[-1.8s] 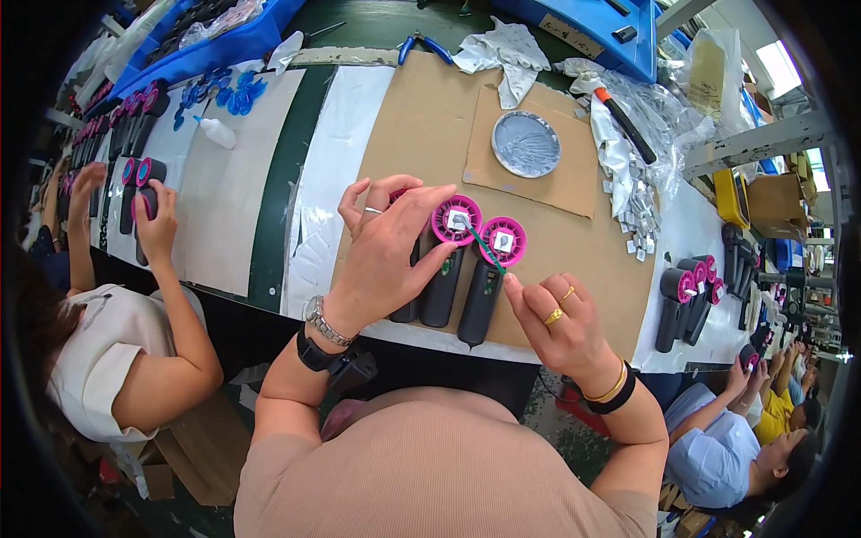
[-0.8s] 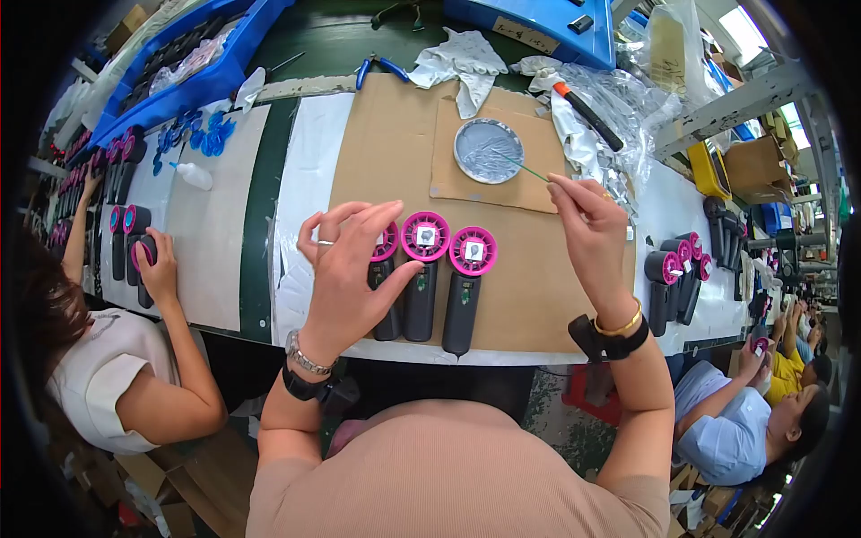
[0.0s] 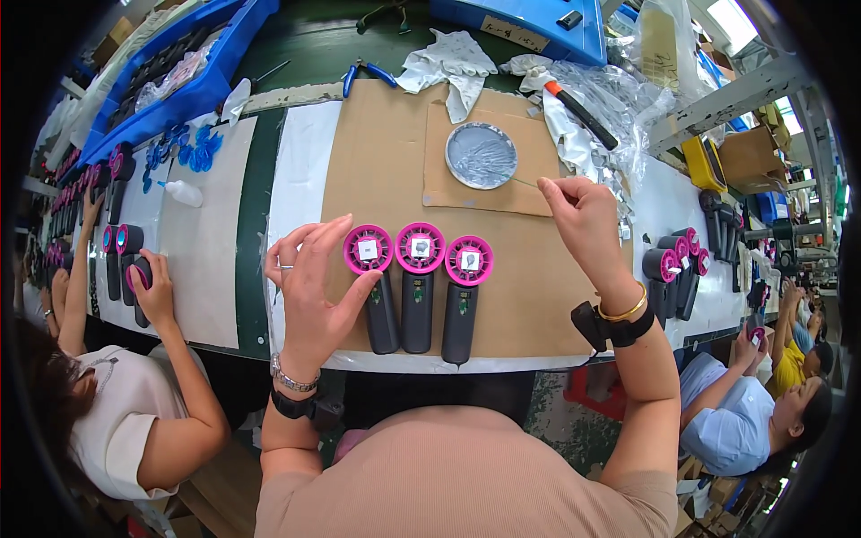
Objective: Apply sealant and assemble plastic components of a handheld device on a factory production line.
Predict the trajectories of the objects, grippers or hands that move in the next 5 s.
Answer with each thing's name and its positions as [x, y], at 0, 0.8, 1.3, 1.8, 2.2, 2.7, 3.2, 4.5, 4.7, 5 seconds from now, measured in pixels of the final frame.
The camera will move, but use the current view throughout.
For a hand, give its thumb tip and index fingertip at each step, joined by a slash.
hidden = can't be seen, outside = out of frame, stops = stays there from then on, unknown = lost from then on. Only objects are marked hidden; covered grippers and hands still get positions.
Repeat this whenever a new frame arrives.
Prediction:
thin green applicator stick: [522, 180] [501, 181] [519, 170] [532, 154] [444, 217] [411, 245] [405, 262] [413, 248] [465, 198] [505, 165]
right hand: [540, 183]/[545, 186] [523, 182]/[523, 188] [544, 176]/[537, 179] [566, 168]/[554, 171] [504, 219]/[490, 223] [450, 255]/[452, 242] [453, 295]/[432, 277] [460, 273]/[454, 255] [503, 232]/[498, 218] [530, 178]/[525, 176]

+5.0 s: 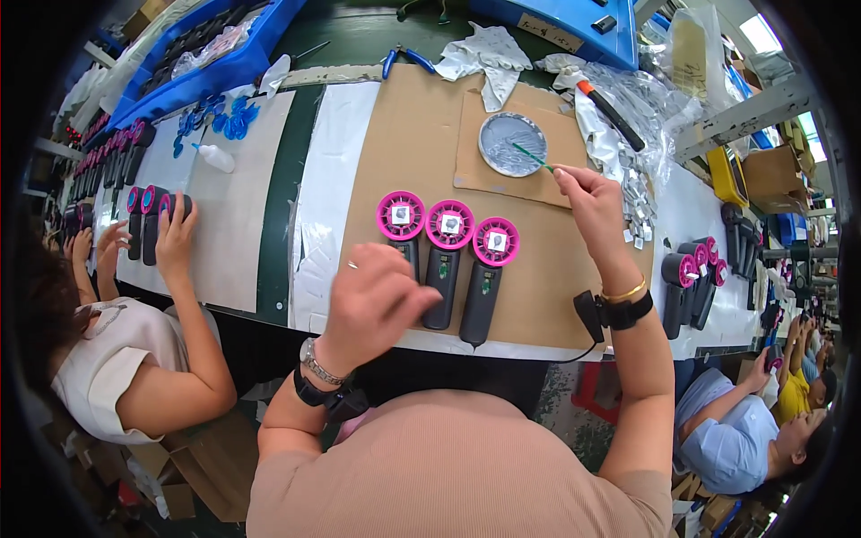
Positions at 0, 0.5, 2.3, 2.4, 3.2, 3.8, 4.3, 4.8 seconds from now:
set of three pink-and-black handheld fans: [444, 268] [437, 266] [299, 146] stops
pink-and-black handheld fan: [675, 291] [675, 291] [659, 294] [649, 300] [467, 315] [454, 308] [440, 296] [373, 252]
pink-and-black handheld fan: [690, 277] [690, 277] [679, 295] [670, 295] [507, 280] [500, 281] [495, 284] [418, 247]
pink-and-black handheld fan: hidden hidden [709, 277] [709, 277] [709, 277] [698, 271] [545, 286] [478, 277]
pink-and-black handheld fan: hidden hidden [720, 296] [720, 296] [720, 296] [712, 282] [574, 279] [510, 270]
left hand: [426, 304]/[417, 281] [461, 329]/[488, 299] [467, 308]/[477, 252] [471, 310]/[483, 256] [479, 281]/[482, 222] [481, 275]/[484, 208] [477, 268]/[490, 210] [455, 258]/[465, 197]
right hand: [557, 172]/[552, 170] [582, 236]/[575, 221] [633, 304]/[652, 302] [622, 311]/[642, 307] [682, 288]/[696, 292] [679, 272]/[694, 276] [520, 294]/[551, 270] [489, 283]/[508, 255]

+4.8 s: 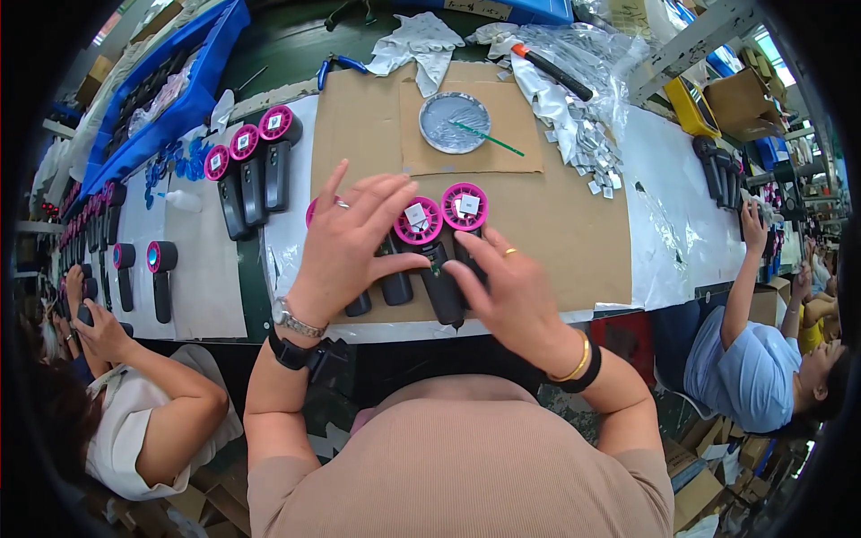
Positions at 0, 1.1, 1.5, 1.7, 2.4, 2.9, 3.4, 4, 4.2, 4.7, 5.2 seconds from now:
thin green applicator stick: [488, 139] [498, 118] [493, 119] [489, 122] [506, 117] [502, 128] [520, 123] [508, 228] [501, 228] [496, 232] [507, 243]
left hand: [416, 245]/[411, 183] [466, 238]/[474, 220] [457, 239]/[470, 223] [460, 239]/[472, 226] [453, 250]/[469, 226] [451, 248]/[466, 228] [448, 248]/[464, 228] [446, 247]/[455, 232] [446, 247]/[455, 232] [445, 246]/[455, 232] [450, 237]/[454, 229]
right hand: [456, 263]/[470, 230] [522, 131]/[522, 130] [518, 132]/[518, 132] [516, 132]/[515, 132] [539, 130]/[533, 129] [525, 142]/[522, 141] [563, 143]/[552, 142] [553, 253]/[549, 244] [545, 255]/[534, 247] [544, 262]/[528, 252] [554, 268]/[543, 263]

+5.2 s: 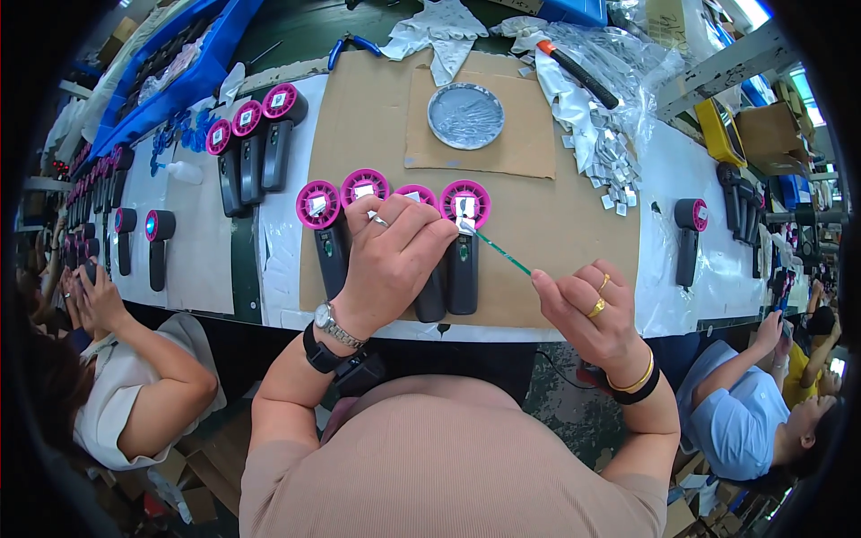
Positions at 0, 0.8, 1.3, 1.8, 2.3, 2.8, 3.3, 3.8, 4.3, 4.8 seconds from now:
thin green applicator stick: [504, 253] [540, 159] [517, 119] [517, 115] [501, 128] [521, 127] [517, 139] [537, 126] [492, 221] [456, 246]
pink-and-black handheld fan: [424, 252] [421, 250] [415, 254] [419, 258] [419, 260] stops
left hand: [446, 237]/[451, 230] [412, 218]/[413, 190] [409, 227]/[416, 212] [415, 239]/[426, 217] [418, 237]/[425, 217] [421, 259]/[431, 230] [411, 263]/[429, 241] [409, 262]/[425, 240] [407, 265]/[418, 245] [405, 266]/[417, 246]
right hand: [552, 284]/[541, 279] [580, 186]/[577, 183] [545, 133]/[545, 132] [538, 129]/[540, 129] [531, 134]/[530, 135] [552, 144]/[549, 141] [549, 154]/[547, 153] [578, 152]/[567, 147] [545, 247]/[543, 231] [506, 278]/[490, 266]

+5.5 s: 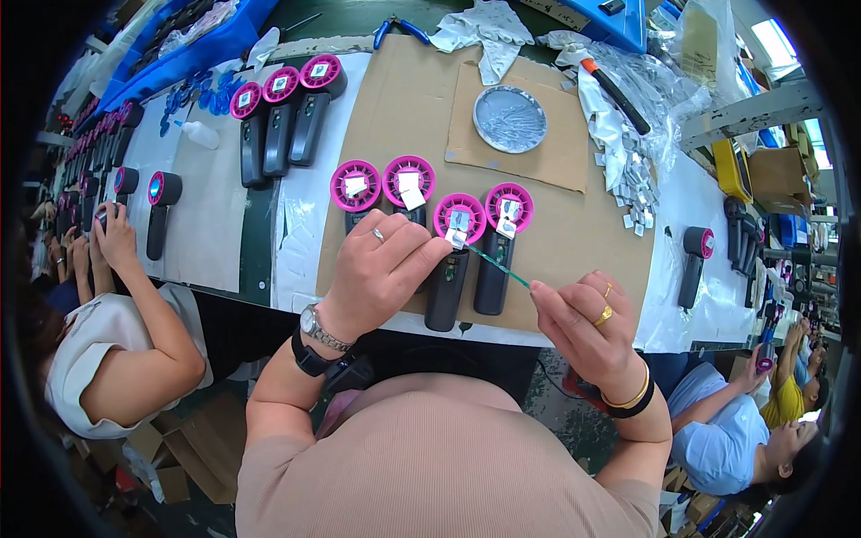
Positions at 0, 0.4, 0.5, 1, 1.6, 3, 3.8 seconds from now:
thin green applicator stick: [499, 266] [494, 266] [499, 270] [516, 252] [533, 239] [546, 127] [549, 134]
left hand: [434, 255]/[446, 243] [442, 244]/[437, 236] [442, 244]/[436, 237] [443, 247]/[432, 242] [428, 238]/[423, 219] [393, 224]/[416, 199] [394, 228]/[407, 204]
right hand: [544, 299]/[537, 283] [544, 305]/[535, 297] [545, 306]/[538, 299] [556, 286]/[557, 272] [573, 263]/[571, 254] [583, 149]/[572, 148] [600, 164]/[580, 162]

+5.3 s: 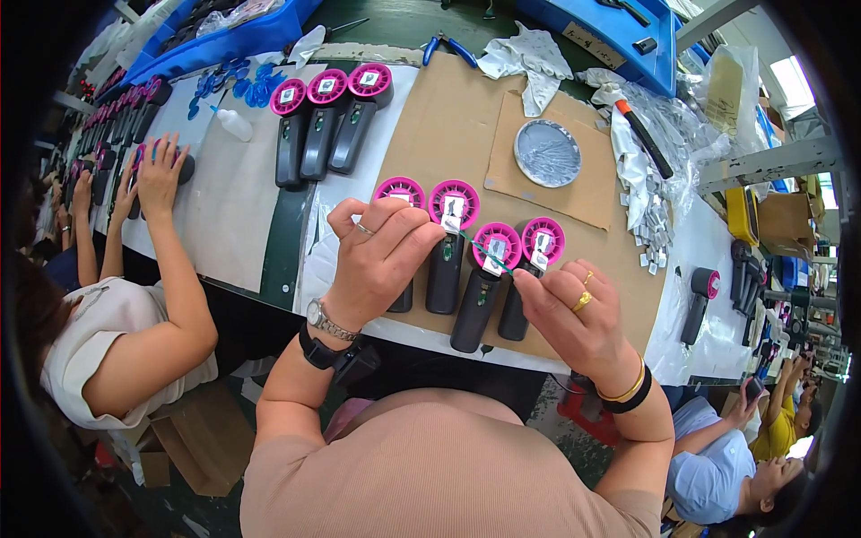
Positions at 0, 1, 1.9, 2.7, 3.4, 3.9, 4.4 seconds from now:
thin green applicator stick: [488, 254] [588, 185] [577, 165] [602, 165] [476, 205] [434, 228] [443, 245]
left hand: [428, 242]/[437, 231] [402, 220]/[403, 187] [395, 228]/[407, 213] [377, 239]/[406, 219] [385, 245]/[398, 224] [387, 250]/[396, 228] [381, 244]/[389, 226]
right hand: [529, 287]/[524, 273] [618, 212]/[614, 208] [602, 183]/[600, 182] [636, 200]/[625, 194] [537, 236]/[529, 221] [482, 268]/[465, 251] [494, 283]/[477, 262]

